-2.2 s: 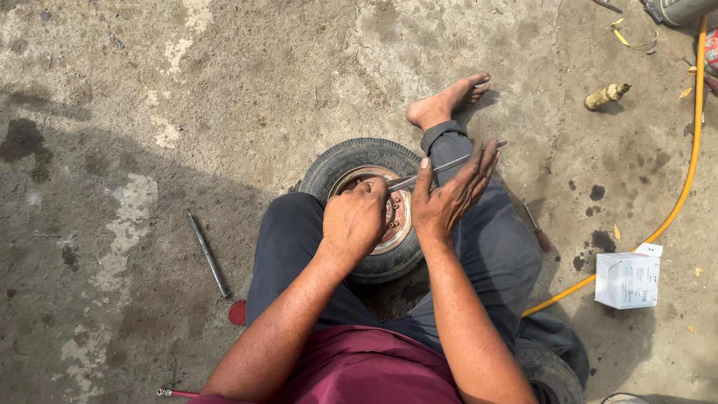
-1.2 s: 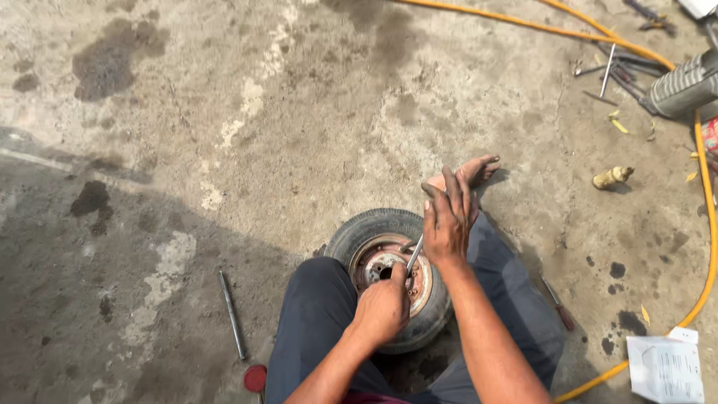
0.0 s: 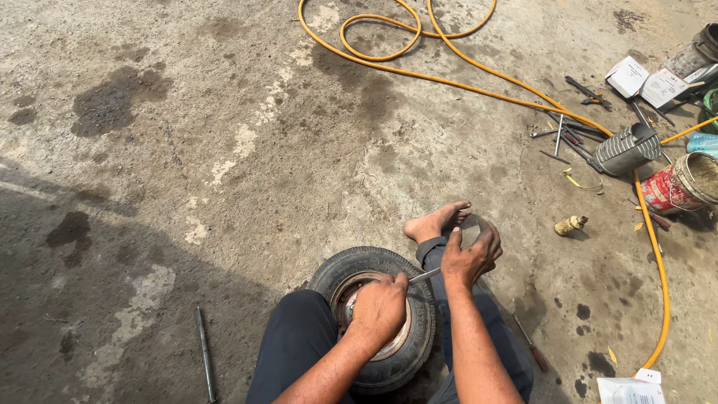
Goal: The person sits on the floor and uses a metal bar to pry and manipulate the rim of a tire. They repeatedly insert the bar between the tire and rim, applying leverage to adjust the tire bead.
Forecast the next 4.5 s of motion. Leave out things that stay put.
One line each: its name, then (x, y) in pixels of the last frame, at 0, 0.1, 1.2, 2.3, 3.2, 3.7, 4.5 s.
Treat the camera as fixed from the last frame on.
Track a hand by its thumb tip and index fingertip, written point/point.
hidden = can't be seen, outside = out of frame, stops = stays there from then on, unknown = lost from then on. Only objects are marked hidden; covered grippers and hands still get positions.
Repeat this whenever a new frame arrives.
metal T-handle socket wrench: (421, 277) (416, 271) (428, 297) (422, 267) (441, 266) (445, 266) (441, 275)
left hand: (396, 294)/(397, 286) (391, 289)/(393, 280) (442, 314)/(424, 271) (450, 292)/(447, 286) (446, 284)/(444, 280) (450, 284)/(449, 280) (444, 279)/(443, 275)
right hand: (456, 232)/(482, 227) (442, 242)/(491, 244) (380, 241)/(379, 214) (393, 286)/(425, 247) (443, 304)/(465, 273) (442, 277)/(447, 269) (448, 274)/(461, 259)

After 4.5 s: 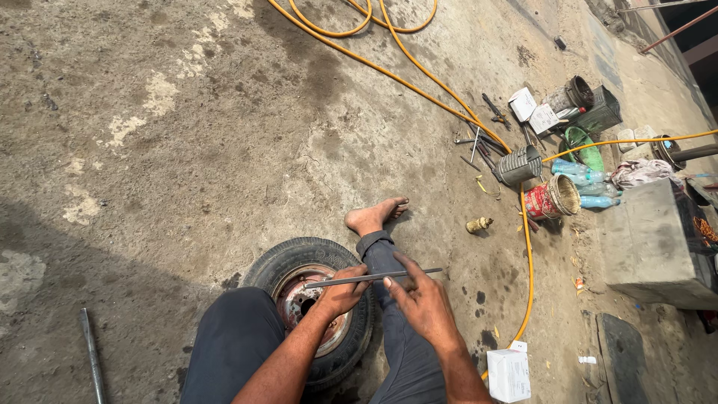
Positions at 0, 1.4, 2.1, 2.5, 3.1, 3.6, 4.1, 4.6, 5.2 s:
metal T-handle socket wrench: (368, 278) (387, 279) (363, 307) (397, 319) (370, 300) (331, 275) (322, 270) (334, 266) (322, 260)
left hand: (367, 280)/(365, 276) (369, 292)/(369, 287) (354, 320)/(363, 290) (298, 260)/(293, 262) (303, 293)/(297, 290) (319, 311)/(318, 298) (311, 319)/(311, 312) (331, 228)/(329, 219) (301, 261)/(280, 268)
right hand: (383, 280)/(394, 264) (403, 283)/(407, 286) (369, 326)/(372, 314) (394, 329)/(397, 318) (366, 309)/(367, 298) (326, 285)/(343, 281) (324, 283)/(340, 275) (325, 280)/(341, 274) (351, 245)/(363, 229)

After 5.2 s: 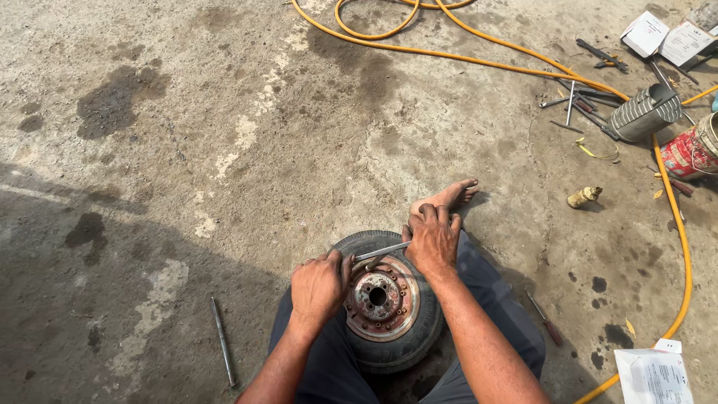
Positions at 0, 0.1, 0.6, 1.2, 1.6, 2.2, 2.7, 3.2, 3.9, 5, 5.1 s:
metal T-handle socket wrench: (377, 254) (381, 261) (396, 261) (373, 250) (386, 254) (373, 256) (373, 255) (377, 240) (378, 259) (384, 271) (392, 272)
left hand: (352, 256)/(338, 264) (351, 264)/(334, 269) (363, 257)/(351, 254) (371, 211)/(357, 222) (360, 287)/(354, 279) (364, 234)/(357, 225) (361, 278)/(353, 272) (379, 286)/(367, 268) (362, 290)/(353, 261) (362, 250)/(350, 253) (372, 283)/(362, 278)
right hand: (407, 238)/(416, 221) (415, 242)/(432, 217) (378, 240)/(385, 236) (392, 269)/(383, 244) (411, 231)/(435, 203) (377, 271)/(377, 255) (380, 228)/(399, 193) (371, 252)/(357, 218) (390, 227)/(398, 216) (412, 251)/(415, 249) (437, 224)/(443, 222)

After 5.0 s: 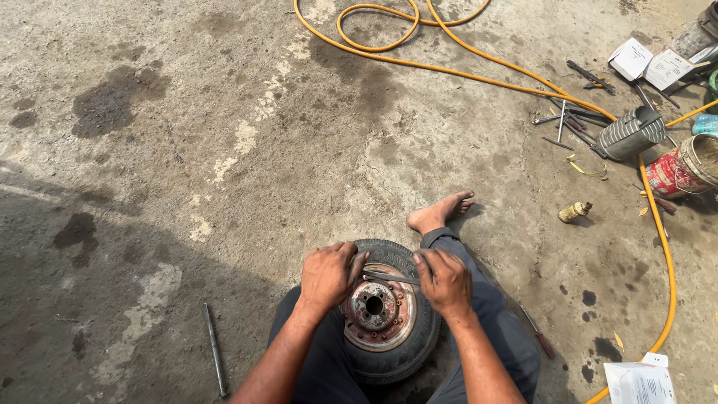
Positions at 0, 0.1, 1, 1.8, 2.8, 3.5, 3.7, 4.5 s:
metal T-handle socket wrench: (388, 276) (396, 277) (385, 268) (390, 250) (410, 273) (404, 261) (396, 259) (392, 271)
left hand: (366, 254)/(354, 257) (375, 288)/(366, 283) (376, 226)/(368, 232) (398, 277)/(388, 258) (417, 286)/(409, 251) (402, 272)/(396, 270) (397, 268)/(394, 266) (397, 268)/(394, 262)
right hand: (416, 256)/(419, 254) (441, 230)/(447, 228) (392, 287)/(401, 267) (385, 253)/(382, 235) (380, 222)/(380, 200) (400, 332)/(416, 335) (404, 283)/(407, 283) (402, 234)/(403, 221)

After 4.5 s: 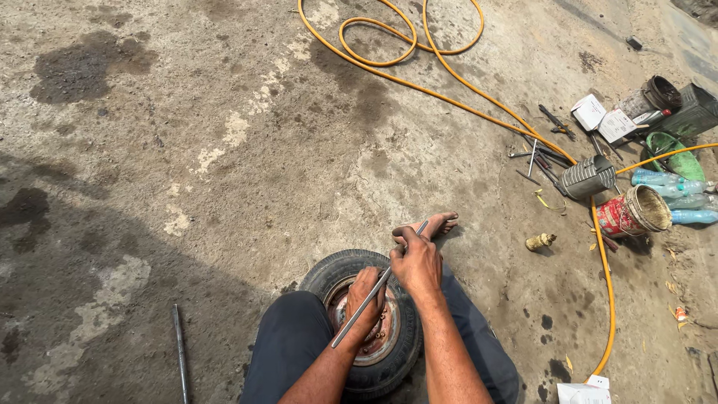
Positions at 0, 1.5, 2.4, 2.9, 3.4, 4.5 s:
metal T-handle socket wrench: (380, 283) (399, 281) (390, 289) (392, 276) (411, 288) (407, 290)
left hand: (384, 280)/(381, 274) (391, 287)/(387, 283) (391, 287)/(395, 276) (397, 283)/(396, 278) (401, 293)/(402, 282) (398, 298)/(400, 287)
right hand: (397, 247)/(399, 235) (389, 277)/(377, 259) (389, 291)/(398, 279) (407, 305)/(416, 271) (400, 311)/(416, 309) (427, 293)/(437, 301)

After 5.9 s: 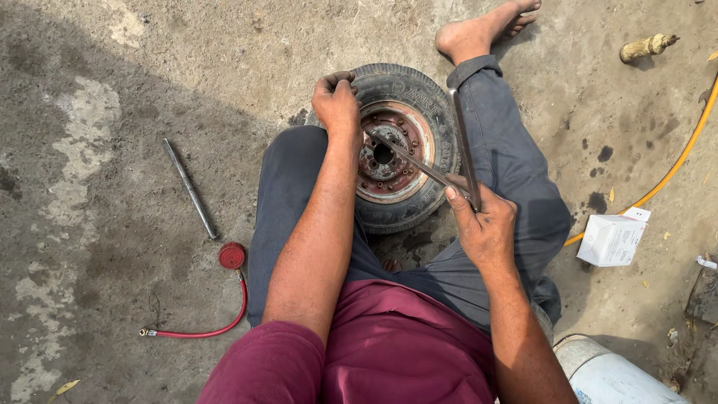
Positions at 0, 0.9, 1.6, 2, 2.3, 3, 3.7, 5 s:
metal T-handle socket wrench: (455, 183) (439, 177) (380, 133) (358, 123) (369, 128) (391, 123) (368, 146) (365, 155)
left hand: (345, 84)/(348, 75) (344, 81)/(349, 77) (287, 73)/(330, 63) outside/(297, 45) (231, 85)/(272, 134) (381, 153)/(372, 167) (391, 67)/(376, 71) (373, 93)/(353, 78)
right hand: (447, 187)/(451, 174) (432, 178)/(431, 172) (374, 145)/(391, 125) (389, 173)/(406, 151) (414, 119)/(429, 112) (395, 58)/(408, 54) (371, 197)/(387, 172) (346, 168)/(352, 147)

